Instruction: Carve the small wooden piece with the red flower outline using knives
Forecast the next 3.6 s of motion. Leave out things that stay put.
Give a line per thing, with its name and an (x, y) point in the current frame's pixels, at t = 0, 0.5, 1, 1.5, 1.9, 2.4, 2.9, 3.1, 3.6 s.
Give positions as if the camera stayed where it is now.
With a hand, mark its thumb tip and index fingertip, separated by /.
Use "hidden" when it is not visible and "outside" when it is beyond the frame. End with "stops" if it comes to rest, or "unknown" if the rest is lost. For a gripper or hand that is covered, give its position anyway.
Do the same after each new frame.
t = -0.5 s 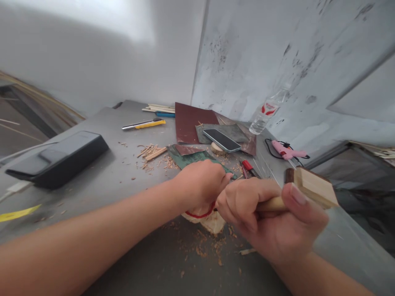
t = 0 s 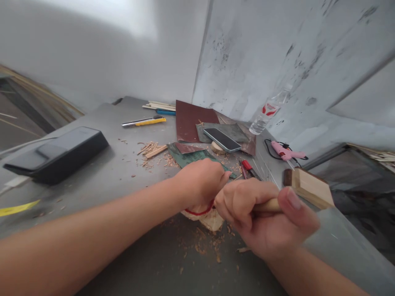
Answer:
wooden-handled carving knife: (260, 206) (236, 203) (248, 202) (264, 204) (263, 207) (245, 218) (235, 211) (230, 214) (242, 196)
left hand: (230, 173)/(215, 187) (232, 177)/(212, 190) (222, 193)/(214, 193) (216, 196)/(216, 196) (214, 200)/(216, 196) (233, 181)/(214, 194) (229, 193)/(215, 196) (234, 186)/(216, 196) (216, 196)/(213, 195)
right hand: (280, 177)/(260, 228) (250, 186)/(233, 228) (254, 181)/(247, 229) (287, 168)/(270, 228) (286, 172)/(269, 233) (265, 185)/(242, 246) (242, 189)/(225, 233) (240, 197)/(224, 237) (261, 167)/(244, 221)

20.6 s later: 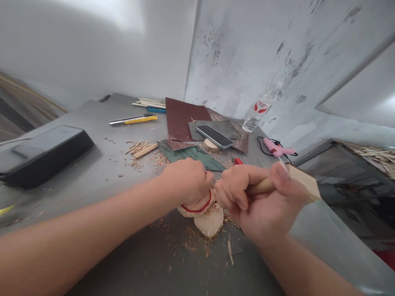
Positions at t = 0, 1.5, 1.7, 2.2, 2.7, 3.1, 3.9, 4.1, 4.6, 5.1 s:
wooden piece with red flower outline: (197, 205) (203, 192) (204, 193) (200, 195) (192, 192) (190, 190) (186, 190) (186, 193) (185, 190) (177, 176)
wooden-handled carving knife: (256, 187) (245, 171) (247, 168) (255, 167) (228, 187) (216, 205) (210, 203) (209, 204) (205, 200) (206, 194)
left hand: (208, 186)/(198, 188) (206, 170)/(204, 167) (208, 166)/(208, 164) (213, 174)/(210, 171) (209, 173)/(203, 165) (208, 170)/(202, 162) (203, 161)/(202, 166) (201, 161)/(210, 170) (196, 155)/(202, 167) (183, 142)/(192, 151)
right hand: (285, 150)/(257, 213) (258, 138)/(228, 182) (264, 138)/(233, 184) (280, 115)/(251, 147) (224, 186)/(231, 186) (218, 208)/(227, 217) (210, 203)/(206, 219) (209, 204)/(205, 219) (203, 202)/(207, 216) (205, 194)/(216, 210)

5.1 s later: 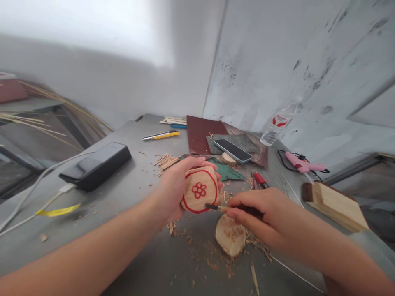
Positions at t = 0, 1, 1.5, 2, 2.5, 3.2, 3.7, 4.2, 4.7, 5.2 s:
wooden piece with red flower outline: (200, 190) (196, 185) (195, 184) (195, 183) (194, 182) (190, 177) (197, 180) (200, 192) (203, 204) (202, 200)
wooden-handled carving knife: (227, 210) (219, 207) (216, 206) (215, 204) (214, 205) (211, 207) (210, 209) (231, 205) (226, 215) (237, 207)
left hand: (206, 158)/(214, 167) (201, 157)/(209, 161) (198, 159)/(206, 160) (197, 159)/(205, 159) (195, 159)/(203, 158) (188, 156)/(195, 151) (194, 159)/(201, 156) (208, 165)/(220, 169) (215, 180)/(224, 187) (213, 178)/(223, 183)
right hand: (226, 209)/(238, 227) (219, 208)/(227, 225) (219, 206)/(227, 226) (217, 206)/(216, 213) (217, 205)/(224, 224) (211, 207)/(221, 234) (210, 208)/(227, 240) (231, 205)/(240, 226) (223, 213)/(238, 232) (232, 212)/(234, 213)

